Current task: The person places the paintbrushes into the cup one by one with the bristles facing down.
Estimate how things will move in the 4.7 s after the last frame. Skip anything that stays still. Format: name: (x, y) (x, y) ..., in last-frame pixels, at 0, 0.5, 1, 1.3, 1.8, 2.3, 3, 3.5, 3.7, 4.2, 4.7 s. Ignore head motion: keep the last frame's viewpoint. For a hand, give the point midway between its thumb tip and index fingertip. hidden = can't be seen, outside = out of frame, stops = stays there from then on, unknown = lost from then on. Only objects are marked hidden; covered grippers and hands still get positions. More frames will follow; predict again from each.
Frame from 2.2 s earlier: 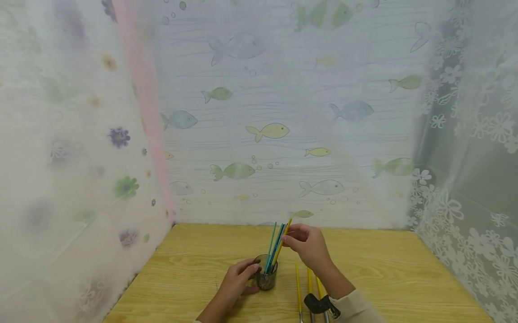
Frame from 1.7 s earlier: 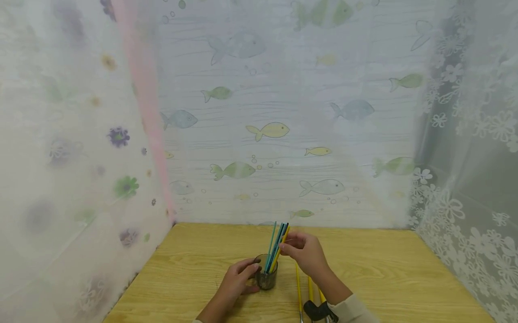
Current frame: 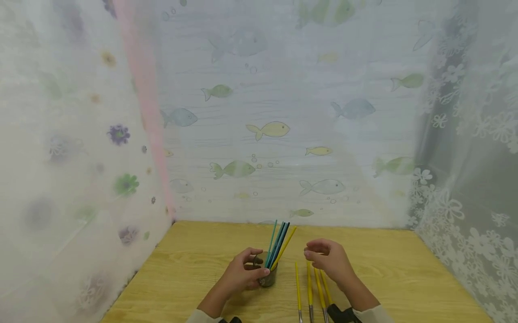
yellow paintbrush: (328, 292) (328, 292) (328, 292) (328, 292) (330, 298) (333, 296) (331, 287) (331, 273) (331, 267) (331, 258) (322, 246)
right hand: (303, 248) (312, 254) (316, 266) (318, 273) (321, 280) (323, 275) (324, 262) (328, 251) (329, 245) (331, 237) (322, 230)

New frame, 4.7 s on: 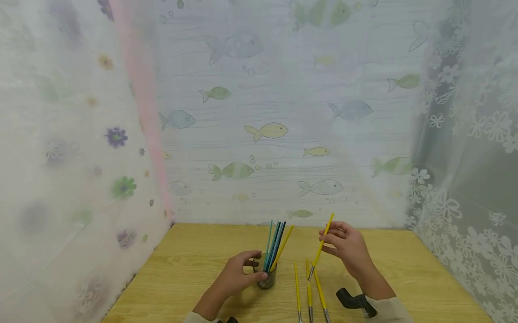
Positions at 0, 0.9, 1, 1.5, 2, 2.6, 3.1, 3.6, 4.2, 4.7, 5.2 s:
yellow paintbrush: (321, 247) (298, 233) (296, 234) (285, 237) (280, 247) (279, 251) stops
right hand: (320, 231) (298, 221) (296, 221) (286, 226) (280, 236) (278, 244) (283, 248) (310, 253) (318, 271) (318, 278) (314, 281)

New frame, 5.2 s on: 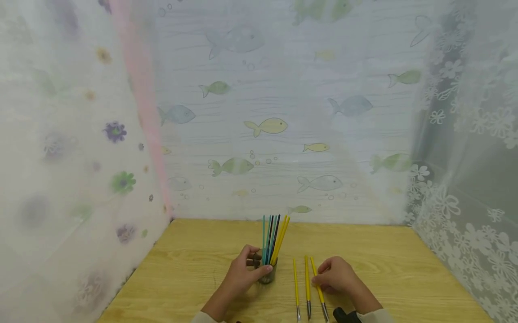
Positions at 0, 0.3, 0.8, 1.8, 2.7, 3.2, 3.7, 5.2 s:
yellow paintbrush with pale bristles: (320, 291) (319, 290) (320, 290) (324, 287) (330, 282) (326, 257) (317, 235) (283, 248)
right hand: (313, 276) (312, 277) (314, 276) (319, 271) (325, 264) (324, 239) (317, 225) (283, 242)

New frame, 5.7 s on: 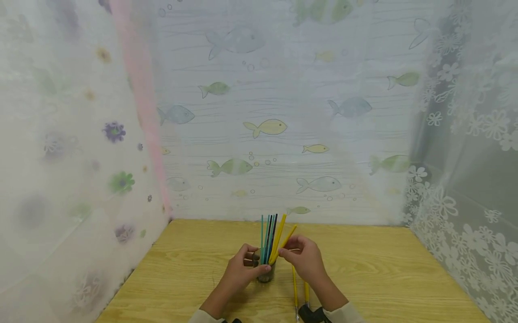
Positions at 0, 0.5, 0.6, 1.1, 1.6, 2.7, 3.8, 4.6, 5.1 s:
thick yellow paintbrush: (308, 291) (308, 291) (308, 291) (308, 291) (308, 291) (311, 291) (319, 280) (322, 262) (320, 243)
left hand: (262, 257) (262, 257) (262, 256) (259, 252) (261, 254) (261, 261) (261, 260) (263, 266) (264, 268)
right hand: (278, 247) (281, 247) (282, 246) (290, 248) (299, 257) (303, 276) (310, 260) (316, 240) (320, 231)

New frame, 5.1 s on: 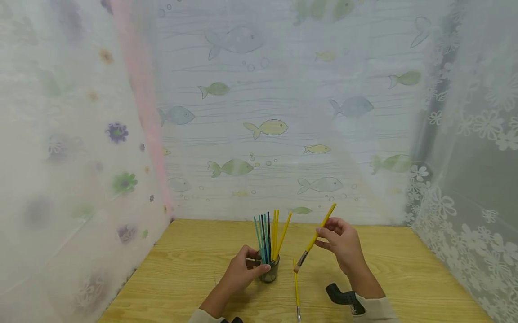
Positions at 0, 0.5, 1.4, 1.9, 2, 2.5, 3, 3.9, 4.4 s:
thick yellow paintbrush: (316, 237) (309, 232) (292, 241) (285, 249) (284, 249) (284, 253) (284, 252) (278, 247) (278, 247)
right hand: (317, 226) (312, 224) (294, 233) (286, 240) (286, 241) (283, 245) (284, 243) (281, 256) (283, 267)

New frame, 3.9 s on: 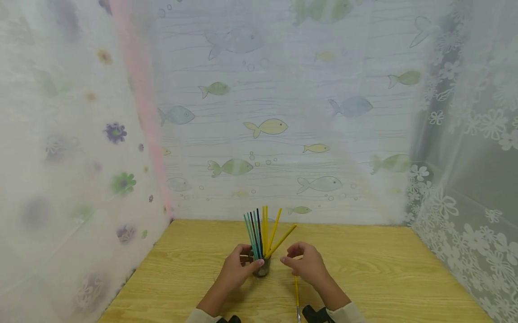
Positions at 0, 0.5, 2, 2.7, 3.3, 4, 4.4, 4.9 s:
thin yellow paintbrush: (296, 291) (296, 291) (307, 291) (316, 287) (315, 274) (312, 249) (311, 240) (309, 233)
right hand: (281, 255) (283, 266) (303, 280) (308, 273) (308, 256) (309, 234) (312, 228) (310, 225)

